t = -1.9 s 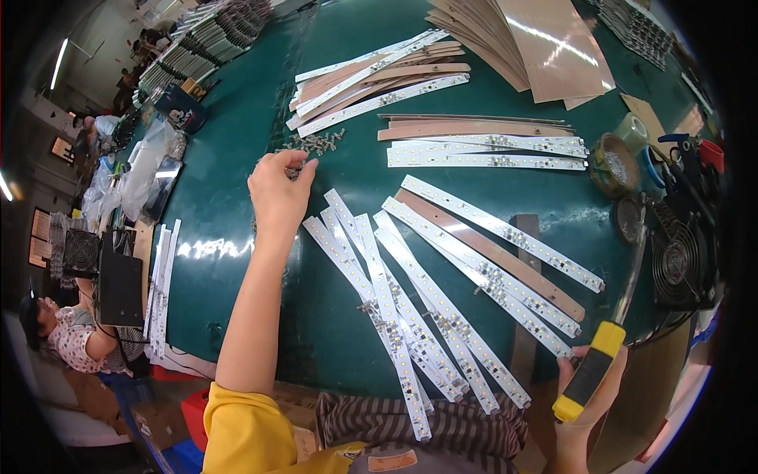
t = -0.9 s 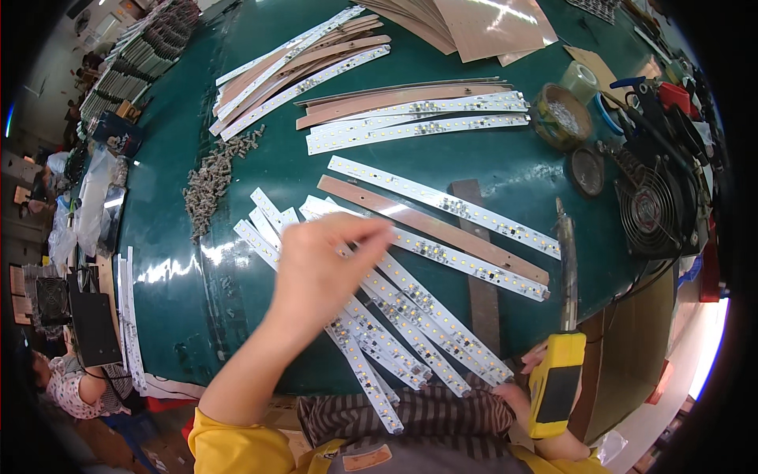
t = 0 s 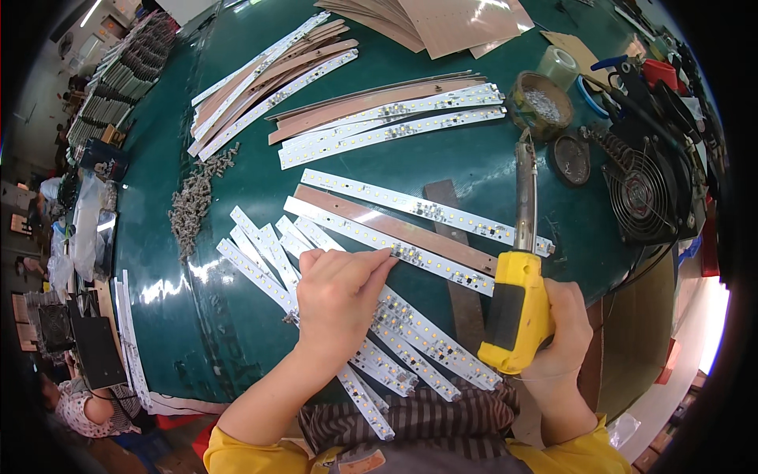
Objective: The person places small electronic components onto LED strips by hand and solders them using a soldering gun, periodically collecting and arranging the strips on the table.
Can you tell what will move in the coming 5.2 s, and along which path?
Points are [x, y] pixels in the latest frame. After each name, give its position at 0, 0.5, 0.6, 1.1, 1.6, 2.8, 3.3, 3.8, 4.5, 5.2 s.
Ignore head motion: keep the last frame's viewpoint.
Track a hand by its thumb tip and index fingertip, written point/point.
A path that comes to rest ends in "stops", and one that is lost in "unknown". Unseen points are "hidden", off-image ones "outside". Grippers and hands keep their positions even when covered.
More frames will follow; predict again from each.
yellow soldering gun: [519, 278] [530, 305] [533, 308] [530, 324] [544, 327] [554, 345] [524, 340] [526, 338] [539, 335] [544, 349]
white LED strip: [405, 251] [410, 263] [411, 264] [414, 262] [423, 270] [427, 268] [420, 264] [420, 264] [424, 270] [413, 280]
small grey electronic component: [394, 251] [400, 262] [401, 265] [405, 263] [411, 270] [413, 270] [413, 270] [413, 270] [414, 272] hidden
left hand: [388, 265]/[385, 256] [389, 272]/[389, 262] [390, 274]/[391, 264] [391, 280]/[399, 266] [399, 283]/[406, 273] [402, 280]/[401, 274] [403, 281]/[402, 275] [403, 280]/[402, 274] [405, 283]/[403, 278] [239, 167]/[230, 166]
right hand: [506, 317]/[538, 287] [502, 342]/[539, 309] [501, 347]/[540, 312] [501, 352]/[536, 321] [511, 355]/[545, 323] [527, 386]/[534, 357] [505, 384]/[514, 357] [510, 383]/[518, 359] [511, 361]/[542, 342] [496, 383]/[530, 352]

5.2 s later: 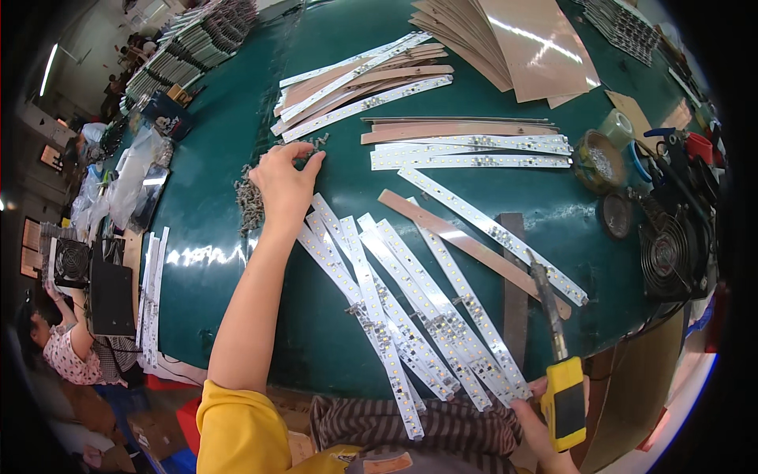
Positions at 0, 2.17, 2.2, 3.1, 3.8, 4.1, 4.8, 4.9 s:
yellow soldering gun: [564, 379] [572, 343] [572, 343] [568, 347] [581, 366] [559, 359] [551, 361] [560, 357]
white LED strip: [467, 296] [472, 317] stops
copper-backed LED strip: [478, 249] [486, 283] stops
left hand: [319, 156]/[309, 152] [470, 290]/[473, 280] [470, 289]/[473, 279] [460, 298]/[475, 284] [470, 291]/[471, 286] stops
right hand: [515, 405]/[552, 380] [552, 366]/[571, 350] [551, 366]/[571, 351] [547, 368]/[568, 354] [552, 393]/[564, 376] [539, 394]/[553, 377] [534, 393]/[546, 377] [541, 394]/[549, 379]

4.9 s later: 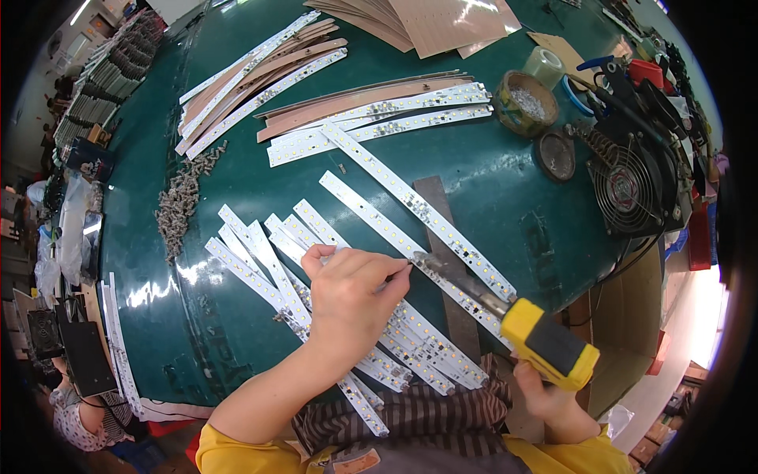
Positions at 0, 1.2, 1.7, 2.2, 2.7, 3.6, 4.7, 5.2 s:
yellow soldering gun: [523, 322] [520, 359] [550, 320] [509, 268] [498, 249] [512, 294] [633, 243] [619, 247]
copper-backed LED strip: [418, 256] [405, 285] stops
white LED strip: [423, 210] [423, 210] [423, 210] [417, 207] [415, 207] [418, 232] stops
small grey electronic component: [411, 263] [395, 285] [395, 285] hidden hidden hidden hidden hidden
small grey electronic component: hidden hidden [362, 202] [394, 227] [396, 224] [408, 233] [406, 234] [402, 237]
left hand: [400, 272]/[400, 268] [337, 174]/[327, 159] [358, 207]/[354, 186] [392, 235]/[387, 221] [388, 232]/[381, 221] [401, 244]/[398, 235] [389, 244]/[396, 233] [389, 247]/[392, 237]
right hand: [511, 365]/[516, 347] [484, 384]/[500, 359] [490, 365]/[536, 323] [507, 304]/[529, 278] [496, 298]/[527, 258] [501, 330]/[532, 300] [625, 282]/[607, 257] [624, 287]/[582, 271]

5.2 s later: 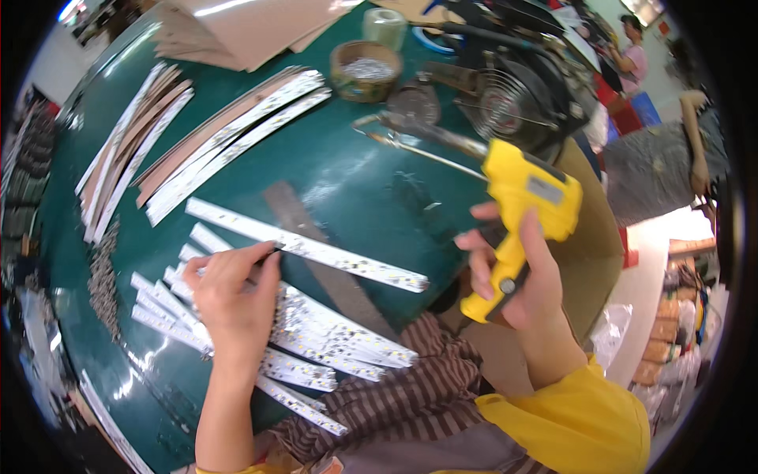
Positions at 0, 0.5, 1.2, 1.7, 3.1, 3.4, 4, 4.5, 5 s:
yellow soldering gun: [509, 172] [417, 274] [416, 267] [411, 269] [419, 260] [419, 260] [436, 249] [471, 76] [454, 84]
right hand: [533, 211]/[477, 212] [419, 329]/[420, 298] [419, 322]/[417, 283] [416, 321]/[417, 293] [428, 315]/[423, 278] [432, 311]/[424, 267] [443, 300]/[434, 263] [482, 91]/[459, 107] [454, 126]/[457, 119]

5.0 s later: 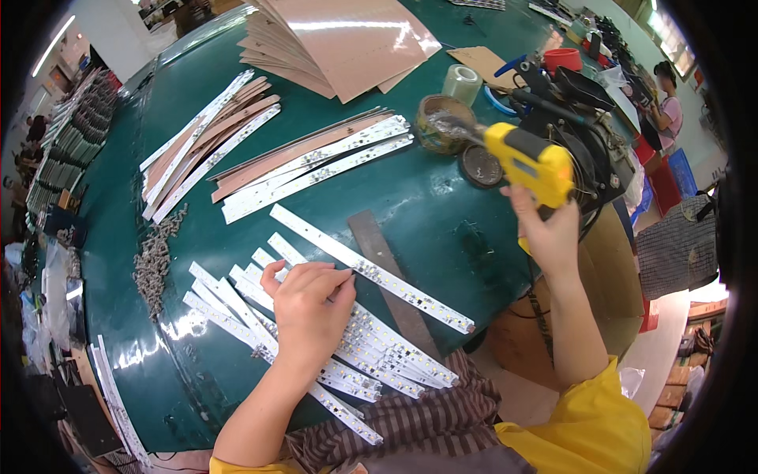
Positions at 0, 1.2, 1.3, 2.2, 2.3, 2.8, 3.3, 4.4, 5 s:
yellow soldering gun: [515, 149] [532, 221] stops
white LED strip: [368, 270] [368, 270] [356, 264] [325, 301] hidden hidden hidden hidden hidden
bunch of white LED strips: [334, 341] [334, 341] [334, 341] [299, 337] [305, 331] [311, 333] [311, 331] [292, 369] [301, 366]
left hand: [346, 282]/[344, 276] [314, 417]/[319, 413] [328, 404]/[329, 404] [281, 320]/[225, 304] [287, 314]/[241, 300] [289, 306]/[253, 291] [290, 312]/[257, 299] [335, 340]/[291, 313] [334, 355]/[298, 336]
right hand: [511, 186]/[513, 179] [429, 306]/[432, 268] [402, 310]/[398, 269] [350, 349]/[344, 305] [342, 352]/[337, 311] [340, 343]/[346, 309] [334, 317]/[343, 276] [328, 358]/[330, 310] [336, 360]/[328, 344]

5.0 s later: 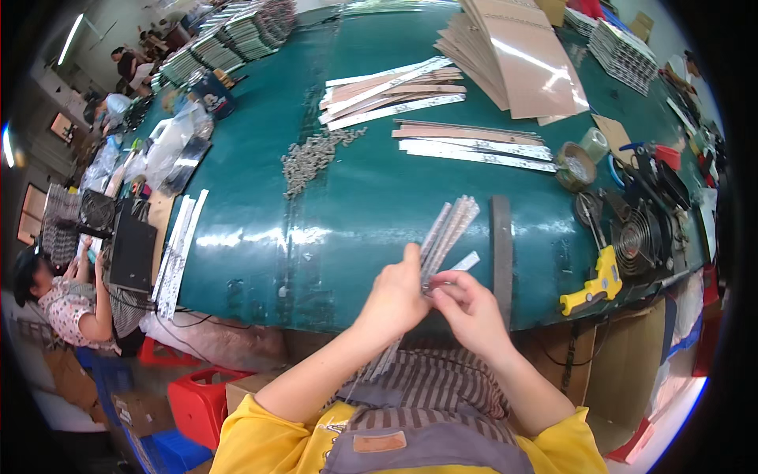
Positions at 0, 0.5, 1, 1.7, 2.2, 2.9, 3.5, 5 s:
yellow soldering gun: [606, 267] [606, 267] [606, 267] [606, 267] [609, 271] [610, 272] [646, 298] [610, 324]
bunch of white LED strips: [424, 275] [236, 244] [191, 242] [204, 241] stops
stack of white and copper LED strips: [476, 145] [476, 145] [476, 145] [481, 146] [484, 153] [488, 155] [494, 157] [487, 239]
left hand: [431, 293]/[415, 263] [256, 247]/[231, 212] [196, 246]/[178, 220] [462, 144]/[457, 124] [465, 154]/[465, 138] [472, 166]/[474, 142] [478, 178]/[468, 149] [466, 253]/[489, 241]
right hand: [437, 293]/[434, 280] [491, 289]/[484, 284] [495, 298]/[491, 291] [584, 301]/[587, 314] [579, 298]/[588, 307] [581, 296]/[587, 307] [603, 352]/[604, 319] [562, 341]/[583, 318]

